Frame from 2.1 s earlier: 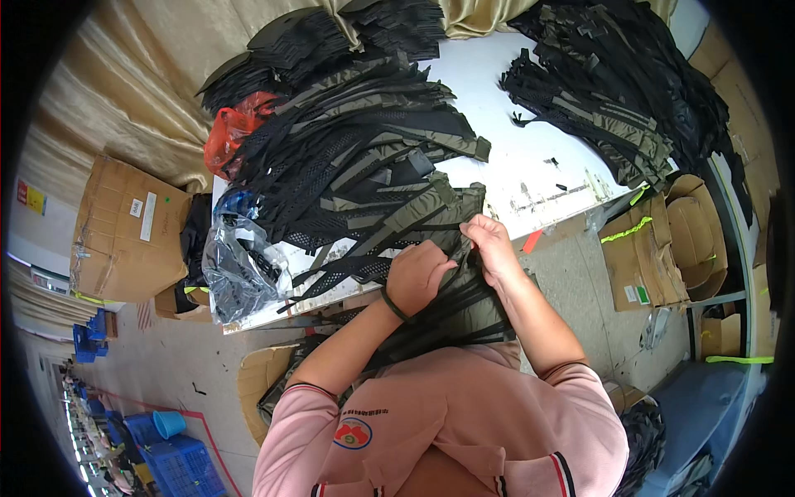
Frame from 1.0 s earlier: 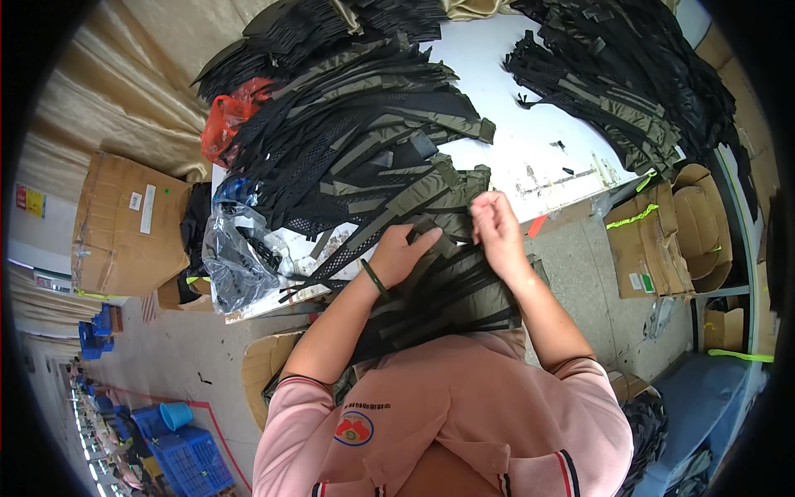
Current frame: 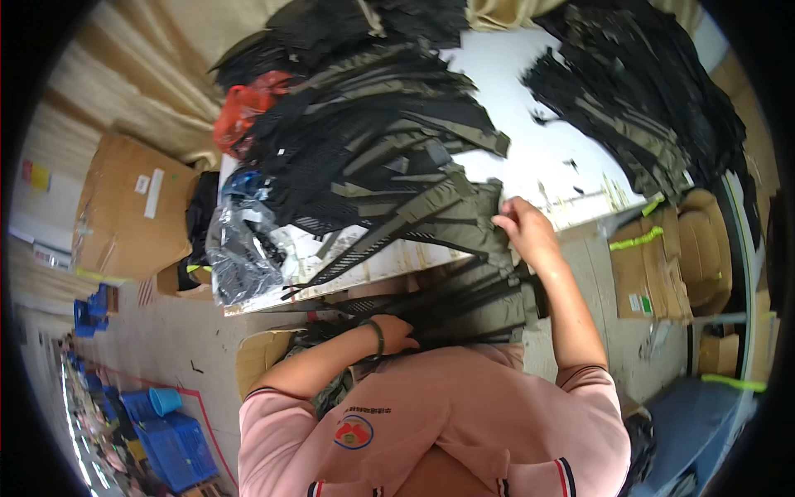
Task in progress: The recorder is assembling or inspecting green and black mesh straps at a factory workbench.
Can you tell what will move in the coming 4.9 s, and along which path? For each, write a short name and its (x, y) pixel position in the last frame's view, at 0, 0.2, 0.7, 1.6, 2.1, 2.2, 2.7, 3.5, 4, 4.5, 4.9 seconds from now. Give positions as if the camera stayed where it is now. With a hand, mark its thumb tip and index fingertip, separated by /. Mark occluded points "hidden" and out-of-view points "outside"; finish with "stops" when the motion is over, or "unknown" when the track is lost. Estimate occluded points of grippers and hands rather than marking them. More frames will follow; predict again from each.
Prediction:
green and black mesh strap: (420, 206) (414, 222) (429, 252) (443, 281) (428, 272) (427, 272) (427, 274) (439, 284) (445, 307) hidden hidden
left hand: (423, 346)/(405, 338) (426, 356)/(415, 337) (467, 223)/(456, 207) (470, 242)/(468, 235) (437, 233)/(445, 227) (436, 233)/(444, 226) (435, 243)/(444, 230) (462, 265)/(457, 264) (417, 358)/(396, 346) (463, 232)/(466, 212) (493, 239)/(479, 237)
right hand: (497, 223)/(511, 211) (458, 194)/(476, 173) (475, 206)/(478, 200) (484, 226)/(475, 216) (467, 251)/(463, 247) (467, 256)/(461, 246) (454, 262)/(447, 255) (457, 249)/(460, 240) (522, 248)/(539, 251) (484, 266)/(498, 264) (492, 247)/(507, 223)

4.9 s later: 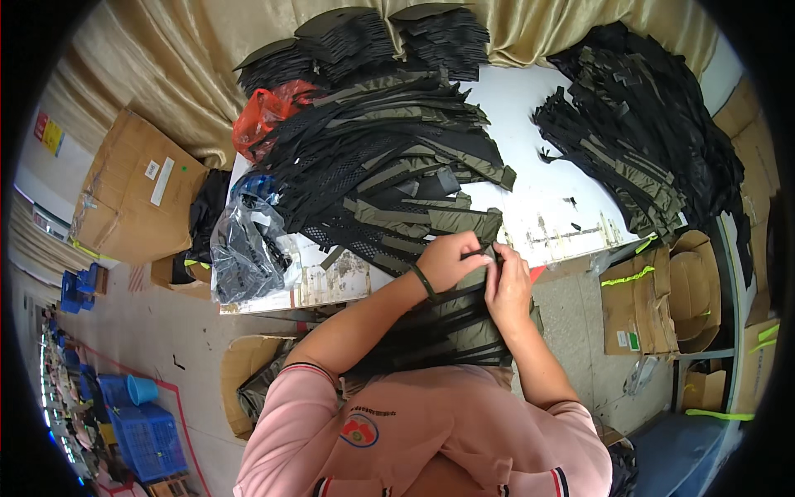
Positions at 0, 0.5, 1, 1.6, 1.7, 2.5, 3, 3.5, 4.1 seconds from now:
green and black mesh strap: (462, 267) (452, 260) (450, 281) (431, 291) (429, 291) (430, 293) (429, 305) (435, 315) (435, 327)
left hand: (487, 260)/(473, 257) (471, 283)/(457, 280) (462, 289)/(449, 286) (447, 262)/(452, 258) (447, 261)/(453, 258) (450, 262)/(451, 270) (460, 283)/(461, 285) (462, 300)/(449, 298) (412, 359)/(394, 343)
right hand: (485, 267)/(501, 245) (512, 237)/(514, 244) (476, 255)/(477, 264) (460, 292)/(451, 285) (462, 290)/(454, 282) (455, 286)/(460, 268) (488, 252)/(496, 240) (456, 276)/(459, 278) (491, 255)/(503, 251)

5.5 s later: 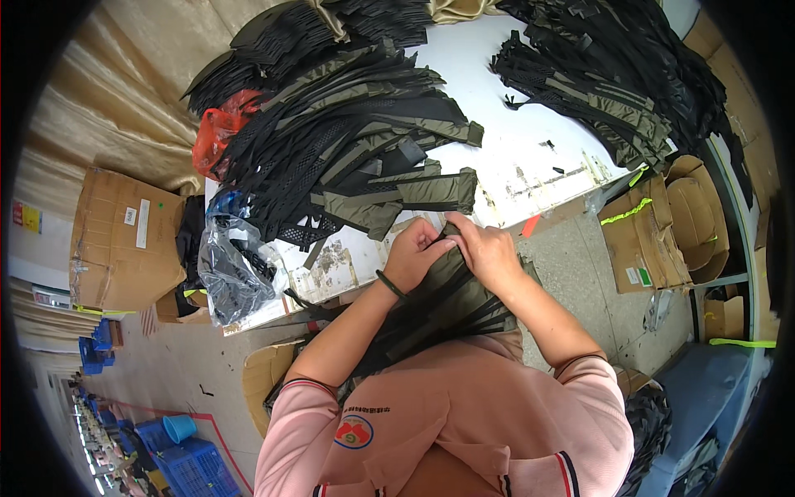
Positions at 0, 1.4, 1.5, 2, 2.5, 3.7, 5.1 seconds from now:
green and black mesh strap: (435, 267) (412, 282) (415, 275) (413, 274) (434, 297) hidden hidden
green and black mesh strap: (360, 212) (360, 212) (360, 212) (360, 212) (360, 212) (452, 255) (444, 261)
left hand: (451, 244)/(437, 245) (420, 251)/(426, 242) (430, 260)/(434, 248) (427, 244)/(435, 251) (393, 355)/(381, 337) (436, 252)/(436, 231) (440, 255)/(432, 250)
right hand: (464, 242)/(461, 221) (447, 264)/(452, 263) (452, 260)/(455, 255) (463, 235)/(468, 213) (509, 276)/(513, 262) (449, 262)/(443, 235) (443, 228)/(447, 241)

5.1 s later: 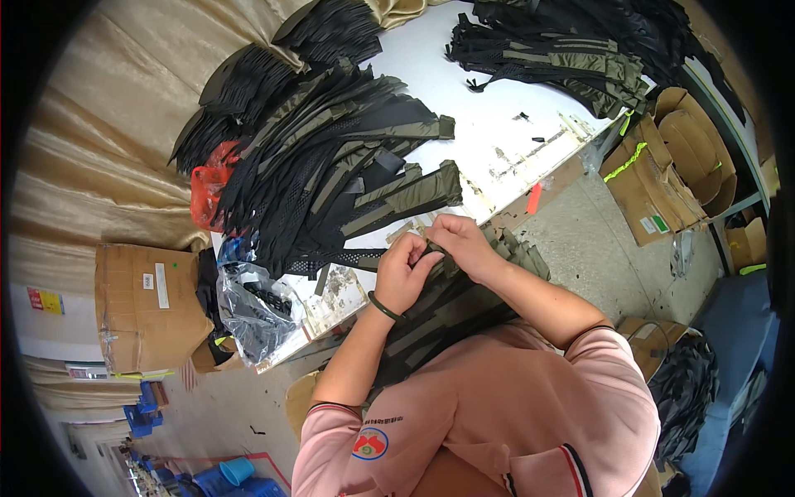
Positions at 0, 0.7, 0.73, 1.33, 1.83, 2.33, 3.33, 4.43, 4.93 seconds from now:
green and black mesh strap: (422, 263) (406, 278) (406, 278) (408, 273) (412, 298) (439, 300) hidden hidden hidden
green and black mesh strap: (410, 196) (410, 196) (410, 196) (410, 196) (410, 196) (410, 196) (429, 221) (417, 249) (413, 261)
left hand: (434, 256)/(425, 253) (410, 249)/(415, 237) (410, 249)/(415, 237) (405, 234)/(417, 252) (433, 273)/(428, 279) (428, 352)/(410, 352) (437, 206)/(428, 209) (413, 237)/(414, 226) (413, 238)/(415, 225)
right hand: (431, 229)/(437, 241) (437, 257)/(436, 250) (437, 255)/(438, 249) (446, 217)/(447, 212) (427, 253)/(435, 246) (493, 231)/(513, 226) (444, 213)/(447, 184) (436, 249)/(422, 242) (437, 242)/(442, 235)

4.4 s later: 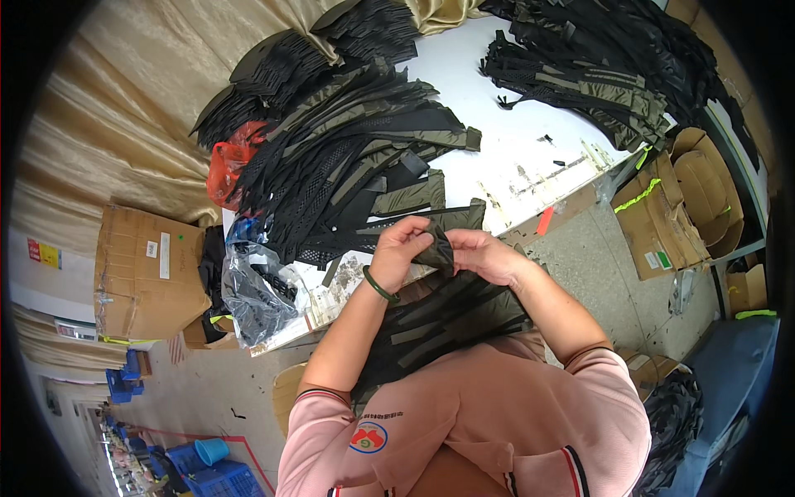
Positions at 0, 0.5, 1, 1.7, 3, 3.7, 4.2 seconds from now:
green and black mesh strap: (431, 252) (427, 263) (422, 265) (445, 305) hidden hidden hidden
green and black mesh strap: (445, 217) (445, 217) (445, 217) (445, 217) (449, 262) (439, 271) (436, 274)
left hand: (431, 239)/(433, 229) (431, 240)/(435, 228) (426, 224)/(437, 238) (415, 363)/(400, 349) (461, 236)/(452, 235) (443, 243)/(448, 233) (441, 243)/(446, 234)
right hand: (451, 255)/(439, 246) (453, 247)/(459, 242) (470, 209)/(479, 214) (521, 246)/(538, 243) (467, 222)/(473, 216) (467, 253)/(453, 245) (461, 254)/(466, 252)

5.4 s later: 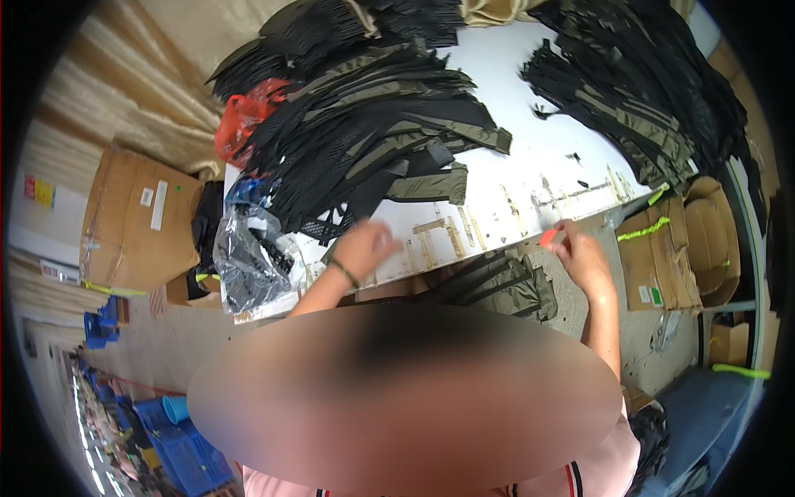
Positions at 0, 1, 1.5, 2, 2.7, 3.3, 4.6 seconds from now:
green and black mesh strap: (420, 188) (467, 253) (460, 273) (414, 276) (416, 274) (468, 250) hidden
green and black mesh strap: hidden (412, 195) (412, 195) (412, 195) (412, 195) (412, 195) (457, 255)
left hand: (400, 247)/(385, 244) (478, 225)/(462, 221) (463, 251)/(453, 243) (423, 248)/(434, 240) (423, 234)/(430, 246) (409, 299)/(411, 284) (476, 228)/(467, 228)
right hand: (547, 259)/(557, 241) (474, 212)/(470, 203) (475, 216)/(474, 216) (452, 270)/(437, 262) (440, 258)/(451, 256) (542, 206)/(542, 212) (488, 228)/(493, 207)

